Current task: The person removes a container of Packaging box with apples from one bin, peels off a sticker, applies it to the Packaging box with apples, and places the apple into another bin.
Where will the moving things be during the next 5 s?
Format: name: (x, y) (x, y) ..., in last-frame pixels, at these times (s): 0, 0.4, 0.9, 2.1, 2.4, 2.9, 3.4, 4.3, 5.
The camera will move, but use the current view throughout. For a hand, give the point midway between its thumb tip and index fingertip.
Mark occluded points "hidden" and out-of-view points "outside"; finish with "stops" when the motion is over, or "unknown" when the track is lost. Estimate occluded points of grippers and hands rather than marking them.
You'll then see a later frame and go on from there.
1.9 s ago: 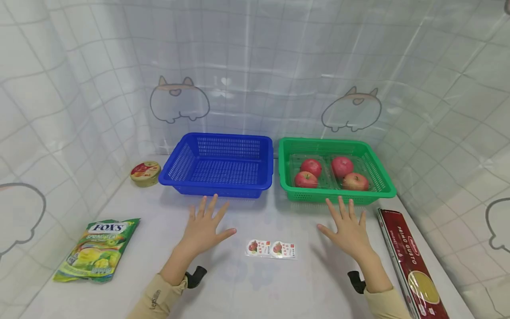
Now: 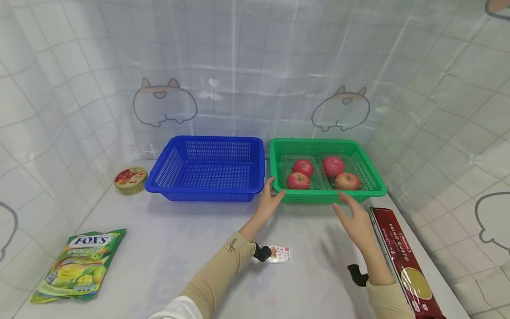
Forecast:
clear plastic box with two apples: (340, 173) (340, 173) (340, 173) (337, 171) (336, 171) (339, 166) (344, 159) hidden (316, 149)
left hand: (273, 184) (272, 184) (273, 184) (273, 186) (273, 186) (273, 186) (273, 186) (275, 187) (289, 173)
right hand: (331, 200) (342, 175) (351, 165) unknown

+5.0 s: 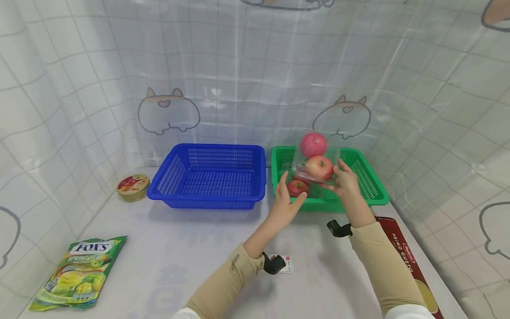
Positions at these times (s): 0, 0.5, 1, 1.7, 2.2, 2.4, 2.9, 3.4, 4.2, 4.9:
clear plastic box with two apples: (316, 157) (305, 159) (296, 160) (287, 162) (283, 167) (283, 169) (278, 175) (273, 180) (264, 193) (264, 211)
left hand: (290, 181) (280, 173) (273, 171) (262, 172) (253, 173) (250, 172) (239, 172) (231, 173) (226, 182) (224, 201)
right hand: (333, 162) (321, 167) (310, 172) (301, 174) (318, 168) (319, 163) (311, 161) (301, 166) (291, 190) (291, 209)

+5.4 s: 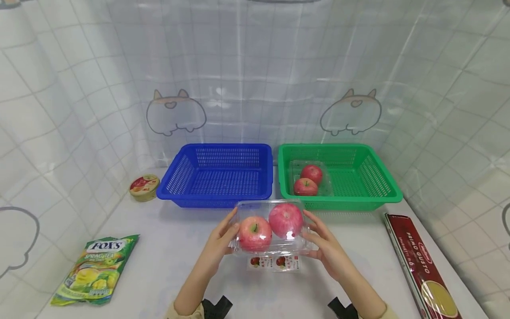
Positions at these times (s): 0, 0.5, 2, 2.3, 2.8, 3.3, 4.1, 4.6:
white fruit label sticker: (287, 262) (287, 262) (287, 262) (287, 262) (287, 262) (287, 262) (282, 269) (285, 283)
clear sticker backing sheet with label: (273, 262) (273, 262) (273, 262) (273, 262) (273, 262) (273, 262) (270, 267) (272, 283)
left hand: (230, 217) (235, 225) (236, 220) (235, 221) (226, 224) (230, 241) (241, 248) (262, 266)
right hand: (297, 222) (296, 228) (292, 227) (292, 228) (301, 235) (293, 257) (291, 271) (288, 280)

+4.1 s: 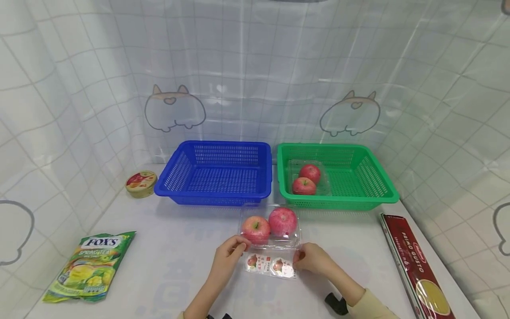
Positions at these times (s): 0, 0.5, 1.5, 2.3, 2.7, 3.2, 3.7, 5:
white fruit label sticker: (282, 267) (286, 280) (278, 250) (277, 214) (271, 216) (270, 219) stops
clear sticker backing sheet with label: (269, 265) (271, 281) (261, 276) stops
left hand: (241, 246) (262, 264) (257, 279) (251, 271) (256, 219) (257, 217) (260, 227) (260, 221)
right hand: (289, 269) (287, 278) (278, 248) (275, 225) (270, 226) (270, 227) (271, 228) (267, 223)

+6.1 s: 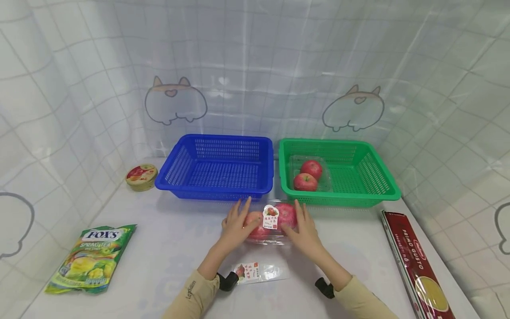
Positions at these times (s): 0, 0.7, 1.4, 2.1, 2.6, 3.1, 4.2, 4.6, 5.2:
clear plastic box with two apples: (270, 222) (271, 221) (273, 224) (284, 226) (280, 223) (259, 194) (241, 164) stops
white fruit label sticker: (270, 217) (270, 218) (275, 220) (289, 219) (284, 216) (259, 187) (242, 157) stops
left hand: (247, 210) (242, 213) (234, 212) (244, 215) (246, 219) (228, 203) (214, 170) (210, 169) (206, 184)
right hand: (283, 213) (287, 214) (296, 204) (290, 190) (285, 184) (285, 182) (256, 169) (256, 165) (252, 165)

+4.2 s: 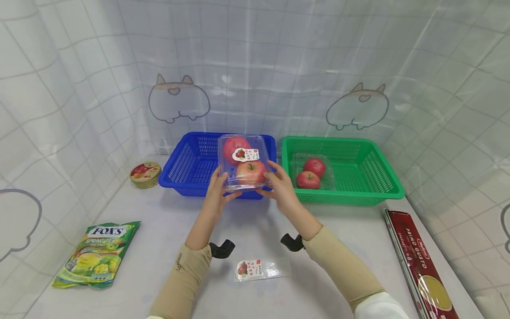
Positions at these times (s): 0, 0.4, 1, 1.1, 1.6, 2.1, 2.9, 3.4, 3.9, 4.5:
left hand: (217, 169) (213, 167) (209, 182) (209, 183) (211, 185) (212, 187) (212, 189) (213, 191) (229, 190) (260, 191)
right hand: (259, 167) (259, 163) (255, 163) (254, 164) (253, 166) (254, 167) (250, 164) (250, 162) (262, 157) (293, 149)

